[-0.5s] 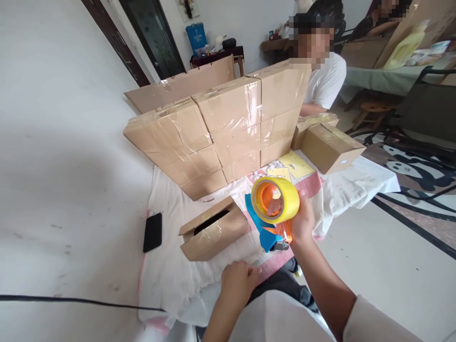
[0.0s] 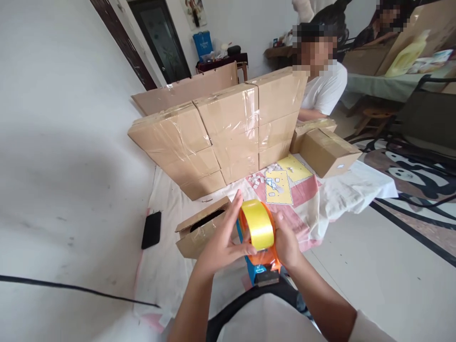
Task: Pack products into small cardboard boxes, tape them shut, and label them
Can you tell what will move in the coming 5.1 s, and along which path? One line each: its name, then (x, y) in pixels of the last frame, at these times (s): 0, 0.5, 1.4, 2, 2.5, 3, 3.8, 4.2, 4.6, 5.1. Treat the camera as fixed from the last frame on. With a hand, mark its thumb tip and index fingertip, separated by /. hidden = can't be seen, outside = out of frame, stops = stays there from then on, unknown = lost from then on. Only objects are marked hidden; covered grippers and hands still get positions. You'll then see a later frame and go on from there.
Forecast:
tape dispenser with yellow roll: (259, 237) (264, 209) (272, 211) (312, 228) (281, 198) (281, 198) (281, 198) (297, 186) (311, 176) (312, 180)
small cardboard box: (203, 228) (203, 228) (203, 228) (203, 228) (203, 228) (203, 228) (207, 224) (211, 225) (212, 225) (214, 228)
strip of clear tape: hidden hidden hidden (225, 284) (218, 272) (209, 261) (206, 220) (212, 221) stops
left hand: (258, 250)/(243, 197) (249, 252)/(243, 240) (257, 263)/(247, 280) (220, 280)/(215, 282) (212, 267)/(209, 281) (183, 267)/(183, 268) (215, 240)/(202, 221) (228, 237)/(235, 230) stops
right hand: (272, 211)/(250, 228) (281, 192)/(262, 198) (286, 202)/(265, 202) (320, 208)/(314, 218) (287, 199)/(286, 198) (219, 248)/(214, 251) (216, 203)/(216, 181) unknown

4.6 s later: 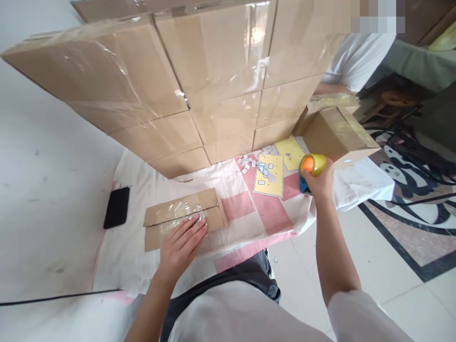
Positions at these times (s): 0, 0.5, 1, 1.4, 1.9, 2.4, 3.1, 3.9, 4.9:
small cardboard box: (183, 219) (186, 221) (185, 219) (185, 220) (182, 222) (182, 222) (182, 222) (182, 222) (169, 226)
small blue-edged label: hidden hidden hidden hidden hidden hidden hidden (268, 176) (212, 216)
left hand: (203, 237)/(209, 231) (205, 233)/(210, 229) (205, 231)/(209, 227) (206, 231)/(211, 227) (273, 209)/(275, 210) (268, 192)/(265, 181) (267, 192)/(263, 181) (265, 192)/(263, 182) (152, 255)/(141, 235)
right hand: (303, 172)/(330, 159) (274, 169)/(273, 165) (267, 175)/(265, 170) (267, 174)/(263, 177) (267, 180)/(262, 178) (268, 176)/(264, 179) (271, 174)/(267, 174) (271, 174)/(267, 174) (216, 235)/(214, 215)

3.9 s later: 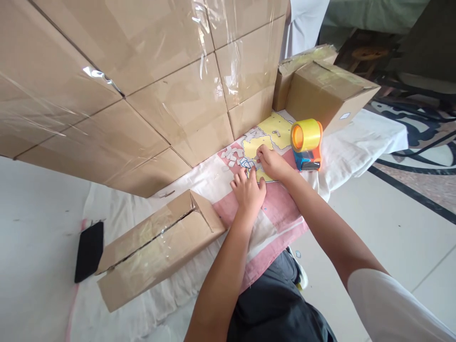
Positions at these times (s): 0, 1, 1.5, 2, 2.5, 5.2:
small cardboard box: (158, 247) (141, 258) (150, 250) (153, 244) (226, 227) hidden
small blue-edged label: (258, 160) (199, 227) (204, 219) hidden hidden hidden
left hand: (260, 179)/(255, 168) (122, 309)/(100, 285) (153, 278)/(128, 269) (154, 273)/(132, 264) (195, 261)/(190, 251) outside
right hand: (260, 156)/(256, 157) (210, 250)/(201, 226) (214, 241)/(210, 214) (210, 252)/(202, 213) (289, 262)/(284, 247) (123, 258)/(136, 236)

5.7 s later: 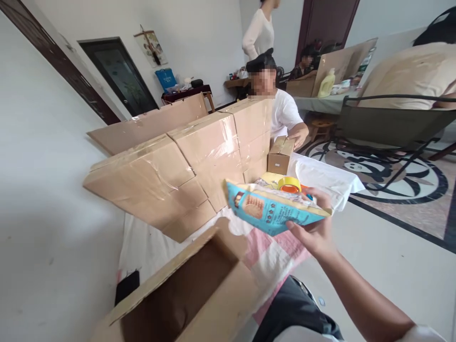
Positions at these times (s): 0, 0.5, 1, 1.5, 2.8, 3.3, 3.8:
tape dispenser with yellow roll: (292, 187) (292, 187) (292, 187) (292, 187) (292, 187) (301, 180) (285, 222)
small cardboard box: (166, 288) (224, 281) (223, 276) (223, 264) hidden hidden (218, 248)
blue snack packet: (274, 209) (228, 265) (225, 265) (218, 253) hidden hidden hidden
right hand: (286, 220)/(303, 196) (261, 265)/(253, 264) (257, 250)/(249, 256) (252, 223)/(246, 217) (271, 201)/(271, 195) (286, 177)/(292, 182) (288, 225)/(285, 228)

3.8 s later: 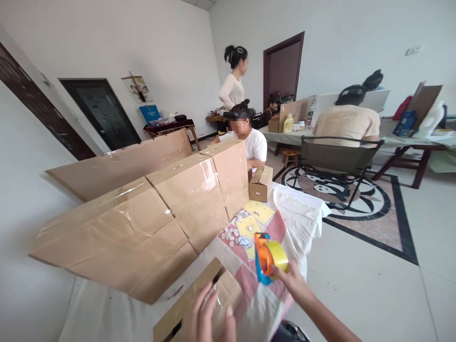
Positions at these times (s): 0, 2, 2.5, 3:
tape dispenser with yellow roll: (269, 258) (270, 287) (270, 289) (270, 291)
small cardboard box: (198, 309) (231, 280) stops
left hand: (233, 299)/(225, 281) (285, 316)/(264, 287) unknown
right hand: (271, 263)/(269, 267) (290, 296)/(267, 281) (280, 282)/(273, 275) (278, 296)/(280, 283)

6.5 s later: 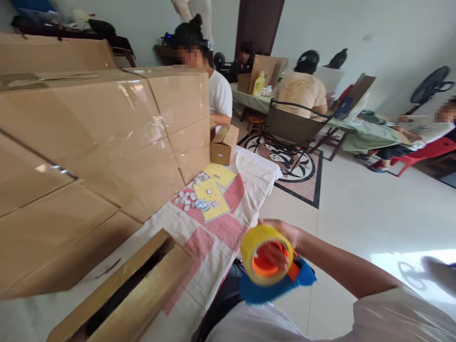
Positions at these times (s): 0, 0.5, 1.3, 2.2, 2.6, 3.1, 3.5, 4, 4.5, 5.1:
small cardboard box: (128, 294) (128, 294) (128, 294) (135, 286) (134, 291) (136, 292) (132, 293) stops
strip of clear tape: hidden outside (111, 336) (124, 284) (132, 285) stops
cluster of blue-edged labels: (202, 205) (202, 205) (202, 205) (202, 205) (202, 205) (204, 205) (202, 210) (207, 246) (203, 276) (223, 269)

